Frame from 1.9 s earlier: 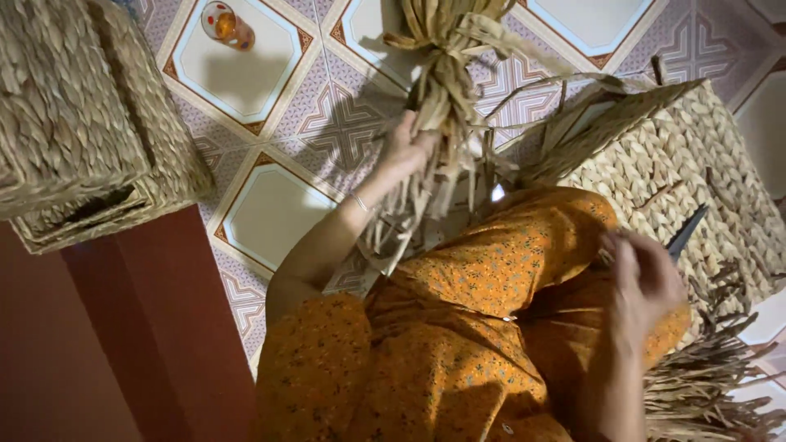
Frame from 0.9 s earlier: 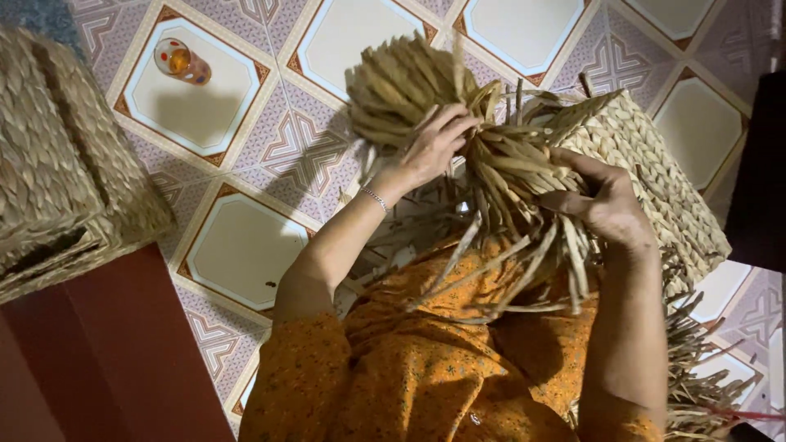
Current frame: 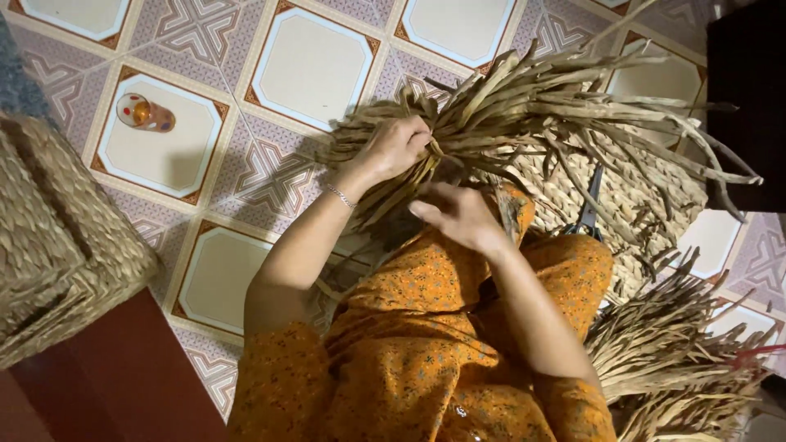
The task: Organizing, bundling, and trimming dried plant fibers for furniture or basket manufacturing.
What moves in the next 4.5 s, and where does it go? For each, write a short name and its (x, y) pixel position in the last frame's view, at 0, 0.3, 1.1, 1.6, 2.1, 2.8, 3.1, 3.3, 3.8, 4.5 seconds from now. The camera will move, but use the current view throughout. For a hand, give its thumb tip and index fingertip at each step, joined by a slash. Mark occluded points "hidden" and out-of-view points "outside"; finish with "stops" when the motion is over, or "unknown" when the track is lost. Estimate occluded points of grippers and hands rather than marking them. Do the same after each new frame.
bundle of dried plant fibers: (473, 133) (500, 124) (631, 138) (634, 163) (626, 170) (623, 177) (614, 172) (611, 171) (602, 174) (578, 122)
long dried fiber tying strand: (435, 142) (459, 145) (591, 136) (604, 155) (580, 164) (590, 171) (564, 182) (554, 207) (540, 212) (561, 184)
left hand: (425, 135)/(422, 140) (453, 142)/(455, 142) (545, 137)/(552, 141) (570, 105)/(587, 105) (541, 115)/(554, 117) (499, 184)/(510, 190) (581, 197)/(624, 123) (582, 216)/(633, 115) (558, 208)/(620, 126) (553, 153)/(568, 115)
right hand: (420, 205)/(429, 186) (455, 159)/(471, 139) (613, 139)/(591, 134) (628, 166)/(601, 158) (616, 168)/(591, 165) (612, 181)/(599, 170) (571, 192)/(566, 188) (561, 199)/(558, 193) (564, 202)/(562, 191) (572, 179)/(572, 159)

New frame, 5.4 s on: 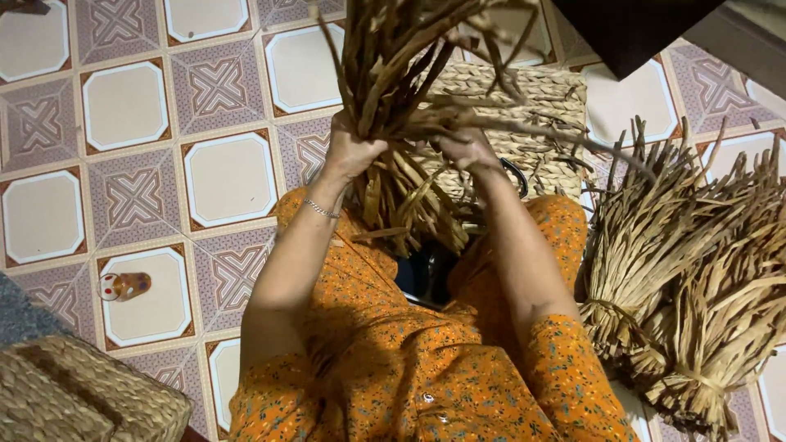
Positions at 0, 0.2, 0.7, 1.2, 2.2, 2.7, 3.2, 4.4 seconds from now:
bundle of dried plant fibers: (387, 110) (372, 111) (395, 128) (378, 120) (274, 138) (250, 76) hidden (414, 150)
long dried fiber tying strand: (436, 138) (428, 121) hidden hidden (569, 152) (551, 157) (537, 181) (692, 190)
left hand: (392, 138)/(387, 124) (383, 150)/(373, 101) (408, 179)/(388, 106) (392, 168)/(375, 118) (309, 148)/(290, 99) (174, 40)/(155, 7) unknown
right hand: (423, 134)/(416, 122) (421, 122)/(413, 122) (457, 97)/(449, 100) (533, 116)/(536, 109) (581, 150)/(584, 155) (597, 165)/(595, 168) (527, 209)/(545, 186) (761, 199)/(745, 184)

